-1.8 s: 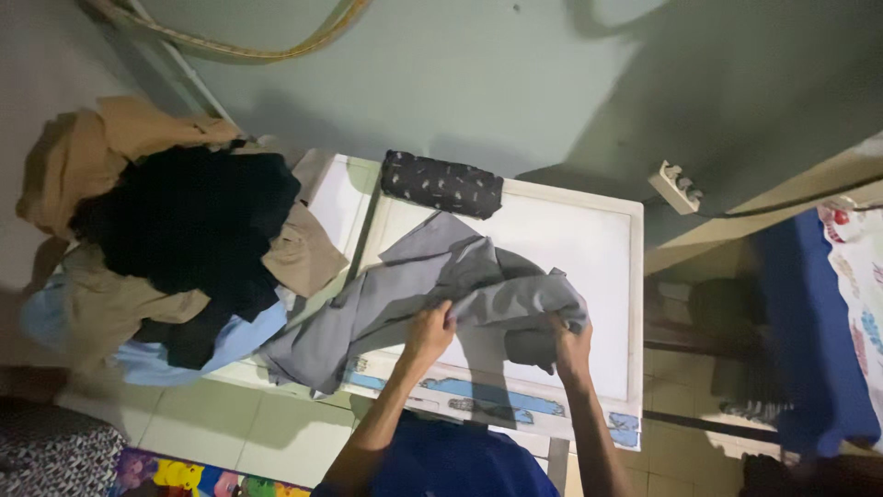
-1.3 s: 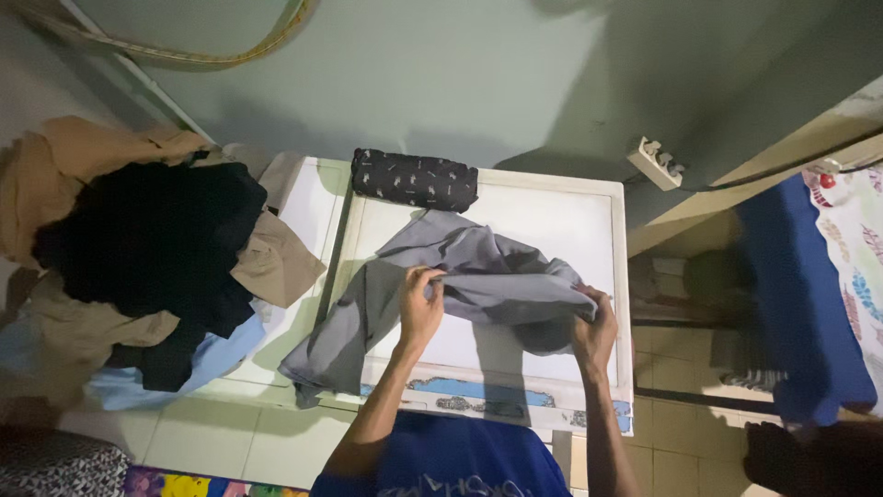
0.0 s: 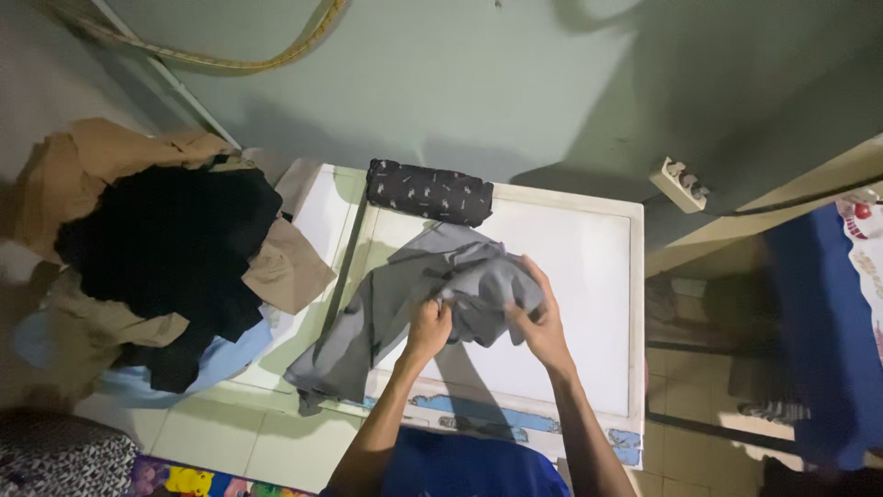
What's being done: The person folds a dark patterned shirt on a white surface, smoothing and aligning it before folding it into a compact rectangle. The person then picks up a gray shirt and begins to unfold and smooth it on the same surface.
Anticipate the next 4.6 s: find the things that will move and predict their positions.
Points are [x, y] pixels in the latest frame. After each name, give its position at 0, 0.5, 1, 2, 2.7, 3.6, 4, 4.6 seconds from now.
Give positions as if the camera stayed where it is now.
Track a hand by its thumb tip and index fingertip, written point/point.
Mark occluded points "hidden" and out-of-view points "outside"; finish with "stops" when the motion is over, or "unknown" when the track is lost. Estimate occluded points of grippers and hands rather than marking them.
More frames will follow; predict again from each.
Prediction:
gray shirt: [435, 283] [418, 290] [419, 299] [482, 306] [453, 299] [449, 304] [483, 313] [489, 325]
left hand: [448, 301]/[445, 316] [457, 315]/[443, 280] [413, 309]/[394, 289] [481, 326]/[496, 297] [435, 325]/[434, 299] [390, 295]/[380, 291] [390, 301]/[385, 290] [472, 336]/[466, 293]
right hand: [508, 303]/[526, 258] [485, 310]/[481, 256] [447, 333]/[460, 285] [480, 381]/[512, 337] [431, 383]/[432, 338] [495, 307]/[500, 290] [568, 331]/[567, 326] [519, 343]/[523, 320]

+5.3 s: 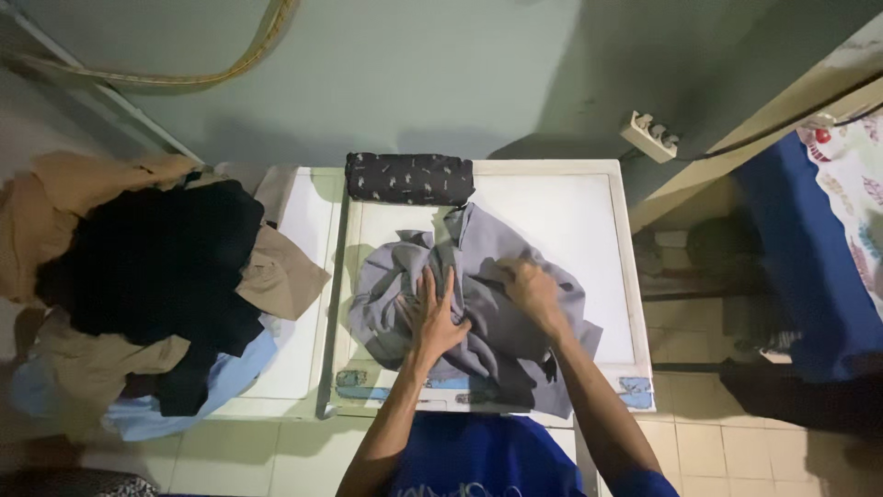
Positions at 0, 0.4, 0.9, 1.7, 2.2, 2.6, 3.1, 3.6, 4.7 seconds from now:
gray shirt: [476, 304] [476, 309] [498, 312] [477, 308] [484, 308] [483, 309] [485, 322] [488, 319] [489, 301]
left hand: [469, 328]/[450, 271] [465, 310]/[440, 260] [459, 294]/[436, 257] [449, 282]/[441, 258] [449, 287]/[444, 269] [443, 268]/[438, 263] [431, 272]/[420, 247] [472, 298]/[465, 269] [476, 332]/[471, 300]
right hand: [503, 276]/[502, 261] [525, 278]/[525, 268] [609, 290]/[634, 276] [498, 305]/[507, 266] [529, 297]/[528, 284] [506, 328]/[529, 273] [527, 311]/[532, 301] [513, 320]/[523, 313] [554, 215]/[554, 201]

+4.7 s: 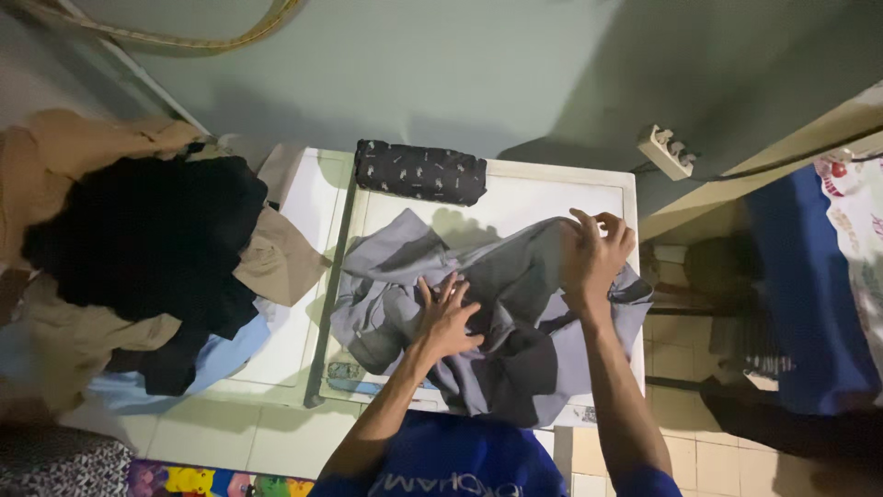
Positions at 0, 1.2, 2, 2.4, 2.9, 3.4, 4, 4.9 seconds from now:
left hand: [479, 340]/[477, 307] [445, 310]/[431, 266] [478, 326]/[459, 286] [446, 321]/[432, 287] [483, 308]/[470, 265] [479, 306]/[468, 264] [475, 302]/[453, 256] [473, 343]/[457, 304]
right hand: [573, 231]/[576, 217] [520, 305]/[538, 269] [541, 339]/[556, 309] [588, 311]/[596, 294] [624, 282]/[618, 277] [556, 274]/[563, 229] [539, 293]/[566, 262] [538, 342]/[560, 308]

